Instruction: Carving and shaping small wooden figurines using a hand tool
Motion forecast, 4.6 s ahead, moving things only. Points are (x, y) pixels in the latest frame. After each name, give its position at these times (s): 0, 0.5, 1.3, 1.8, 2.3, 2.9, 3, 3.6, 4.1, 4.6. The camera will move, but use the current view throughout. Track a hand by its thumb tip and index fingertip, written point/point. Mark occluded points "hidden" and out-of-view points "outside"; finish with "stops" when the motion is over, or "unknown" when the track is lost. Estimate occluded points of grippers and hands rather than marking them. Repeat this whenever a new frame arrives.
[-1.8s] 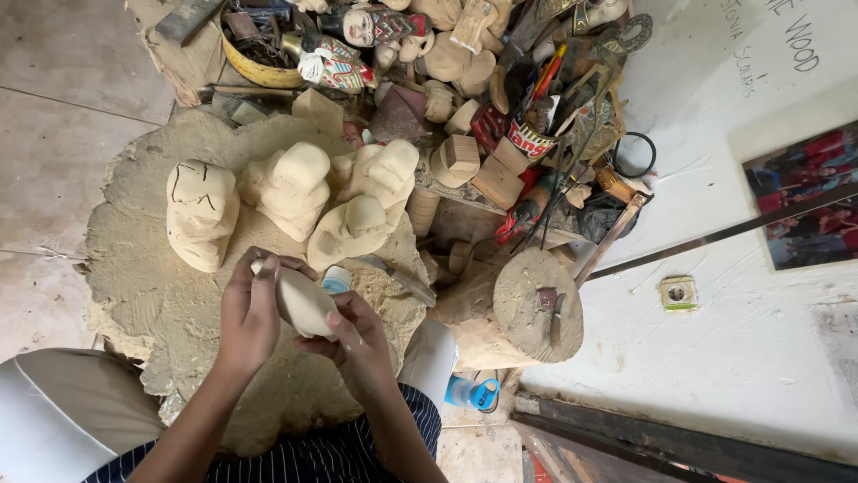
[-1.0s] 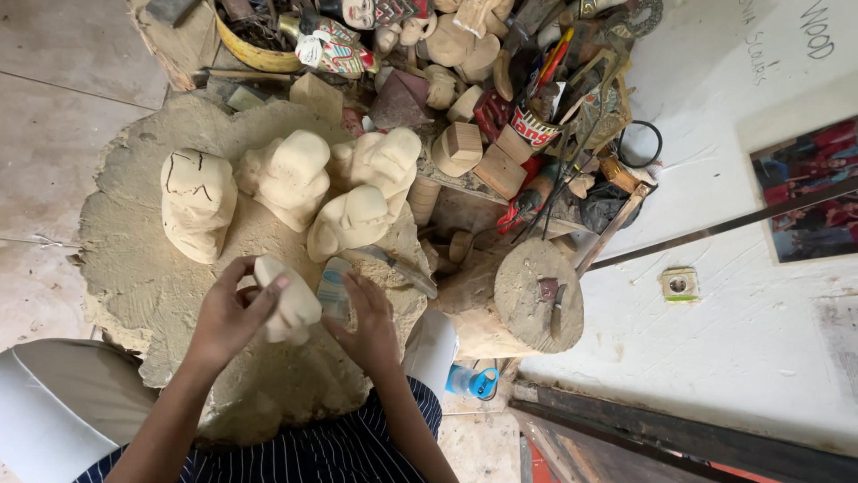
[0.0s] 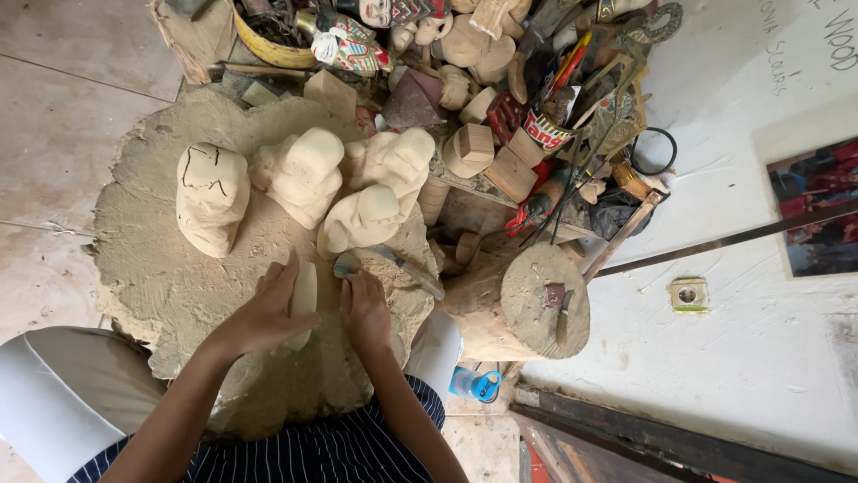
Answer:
small carved wooden face piece: (303, 301) (320, 281) (305, 307) (306, 302) (305, 306) (303, 303) (302, 304) (303, 300) (296, 303) (290, 302)
folded brown and blue sandpaper: (346, 266) (347, 283) (317, 301) (321, 296) (317, 293) (318, 292) (317, 292) (319, 286) (314, 289) (307, 297)
left hand: (316, 329)/(290, 252) (323, 294)/(313, 267) (321, 323)/(291, 296) (320, 321)/(290, 296) (316, 317)/(292, 295) (313, 315)/(287, 295) (318, 317)/(290, 296) (316, 311)/(289, 291) (314, 314)/(285, 296) (308, 310)/(282, 295)
right hand: (345, 283)/(347, 278) (365, 277)/(351, 289) (326, 297)/(307, 279) (331, 295)/(315, 274) (325, 301)/(315, 273) (326, 298)/(314, 272) (324, 298)/(313, 279) (322, 290)/(316, 271) (316, 302)/(311, 282) (306, 302)/(296, 287)

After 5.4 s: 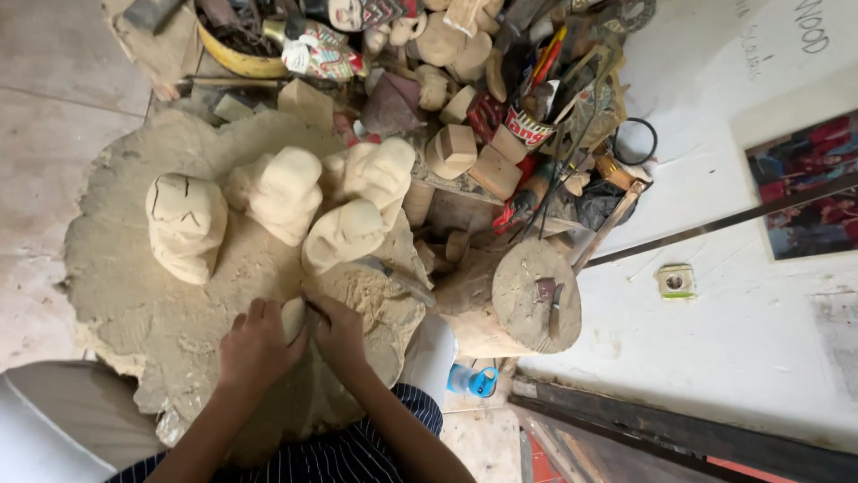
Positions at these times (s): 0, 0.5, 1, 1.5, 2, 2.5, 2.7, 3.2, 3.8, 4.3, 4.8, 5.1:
folded brown and blue sandpaper: (312, 311) (321, 316) (321, 289) (316, 300) (288, 288) (301, 279) (305, 276) (291, 276) (288, 279) (293, 275) (289, 286) (282, 295)
right hand: (320, 307)/(303, 295) (320, 308)/(318, 298) (315, 285)/(314, 278) (322, 295)/(310, 287) (307, 325)/(291, 305) (300, 326)/(292, 300) (311, 310)/(298, 287) (311, 306)/(298, 286) (307, 313)/(293, 293) (308, 305)/(300, 292) (308, 311)/(298, 298) (316, 312)/(300, 295)

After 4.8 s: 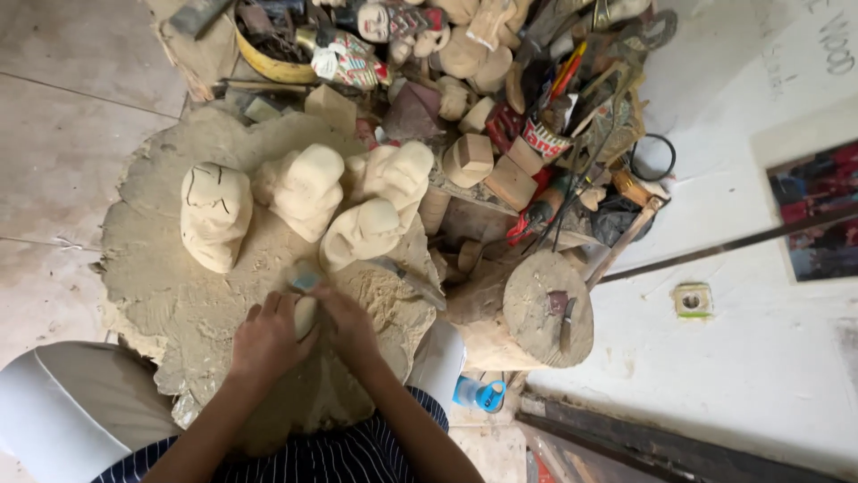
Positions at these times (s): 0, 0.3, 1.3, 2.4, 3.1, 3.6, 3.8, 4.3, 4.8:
small carved wooden face piece: (304, 315) (305, 317) (294, 308) (298, 307) (314, 318) (320, 308) (318, 301) (324, 325) (347, 345)
folded brown and blue sandpaper: (304, 280) (297, 287) (296, 268) (302, 298) stops
left hand: (318, 329)/(291, 303) (318, 327)/(290, 303) (315, 324)/(289, 297) (315, 321)/(296, 281) (329, 316)/(312, 286) (334, 319)/(311, 286) (320, 304)/(316, 279) (323, 277)/(321, 266) (309, 256)/(340, 272)
right hand: (322, 306)/(313, 292) (329, 307)/(315, 289) (314, 307)/(303, 289) (321, 315)/(312, 279) (345, 327)/(323, 307) (390, 283)/(379, 257) (346, 303)/(333, 281) (335, 308)/(315, 290) (362, 328)/(307, 317)

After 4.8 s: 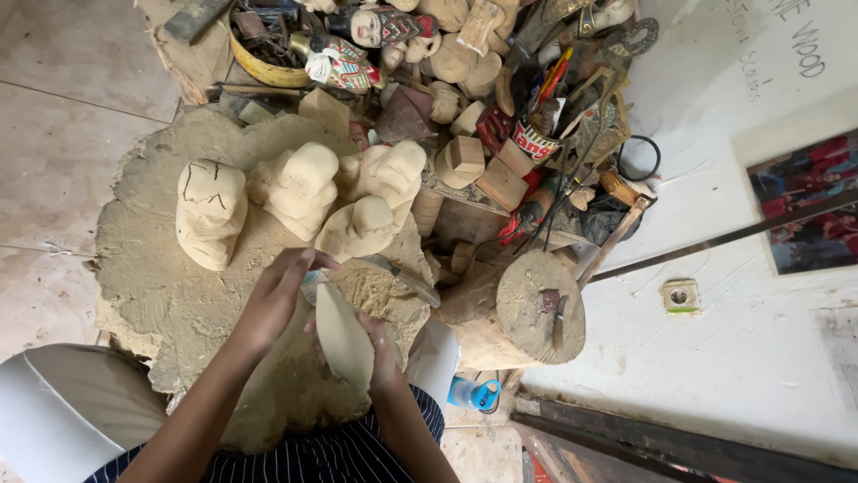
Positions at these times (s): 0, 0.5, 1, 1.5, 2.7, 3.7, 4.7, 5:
small carved wooden face piece: (343, 337) (360, 338) (306, 319) (303, 297) (278, 253) (275, 266) stops
folded brown and blue sandpaper: (312, 283) (312, 283) (312, 283) hidden (285, 265) (309, 300) (351, 292) (297, 310)
wooden figurine with black pen marks: (210, 213) (210, 213) (210, 213) (210, 213) (210, 213) (210, 213) (267, 298) (286, 309)
left hand: (306, 248)/(336, 265) (333, 286)/(353, 300) (277, 254)/(315, 290) (307, 275)/(299, 260) (289, 279)/(269, 257) (249, 215)/(182, 156) (240, 250)/(257, 235) (265, 265)/(287, 255)
right hand: (359, 318)/(304, 309) (362, 314)/(307, 323) (311, 330)/(307, 294) (340, 305)/(323, 294) (293, 293)/(302, 270) (311, 300)/(317, 301) (382, 288)/(381, 288) (331, 303)/(323, 303)

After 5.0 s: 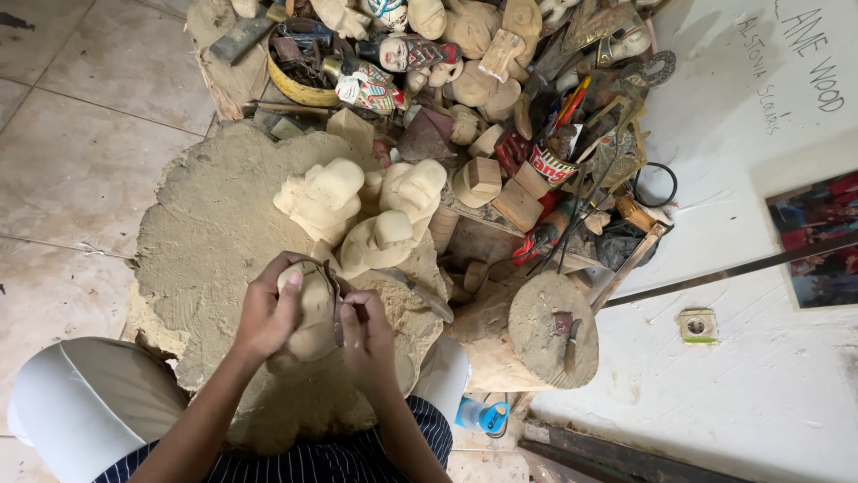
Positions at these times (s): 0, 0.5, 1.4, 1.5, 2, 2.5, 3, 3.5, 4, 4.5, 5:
folded brown and blue sandpaper: (337, 298) (351, 303) (350, 309) (347, 309) (349, 314) (352, 314) (354, 313) (359, 323) (406, 323) (346, 335) (323, 319)
wooden figurine with black pen marks: (307, 313) (326, 309) (339, 344) (342, 346) (344, 351) (345, 348) (346, 351) (345, 348) (328, 324) (309, 341) (279, 366)
left hand: (292, 269)/(311, 261) (331, 297)/(331, 275) (359, 350)/(337, 314) (361, 356)/(339, 318) (359, 363)/(340, 326) (360, 358)/(340, 321) (360, 361)/(343, 322) (360, 359)/(342, 315) (320, 307)/(346, 294) (334, 367)/(322, 346) (299, 424)/(243, 349)
right hand: (350, 308)/(343, 308) (347, 322)/(353, 285) (367, 336)/(354, 307) (369, 328)/(351, 304) (370, 333)/(352, 307) (372, 337)/(357, 309) (371, 334)/(356, 309) (374, 337)/(360, 312) (431, 321)/(427, 316) (354, 323)/(341, 326) (304, 326)/(304, 296)

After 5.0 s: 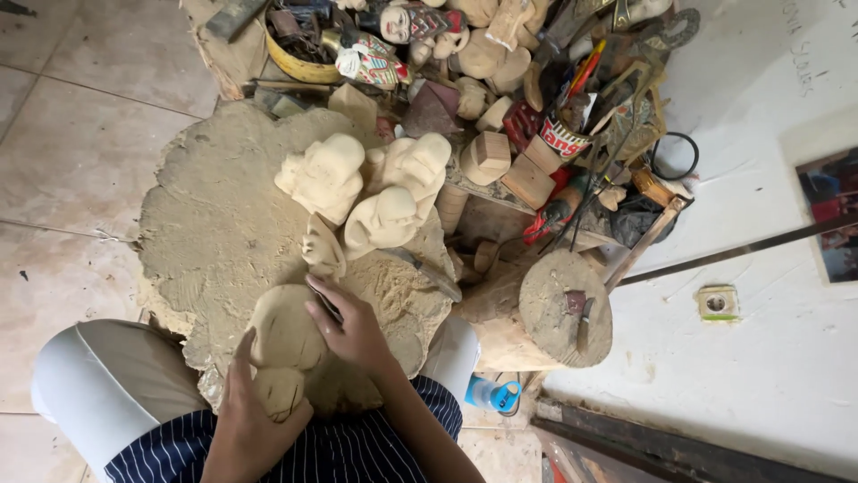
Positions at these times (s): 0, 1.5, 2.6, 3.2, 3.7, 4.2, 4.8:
folded brown and blue sandpaper: (326, 301) (370, 283) (378, 289) (378, 299) (346, 293) (383, 259) (382, 269)
wooden figurine with black pen marks: (284, 347) (359, 307) (359, 308) (362, 302) (375, 291) (359, 304) (359, 307)
left hand: (306, 405)/(248, 331) (350, 349)/(333, 304) (352, 351)/(334, 306) (349, 346)/(331, 307) (349, 347)/(333, 304) stops
right hand: (308, 308)/(306, 277) (370, 306)/(361, 283) (391, 305)/(362, 285) (404, 317)/(370, 291) (365, 317)/(360, 285) (381, 287)/(372, 264) (390, 278)/(386, 259)

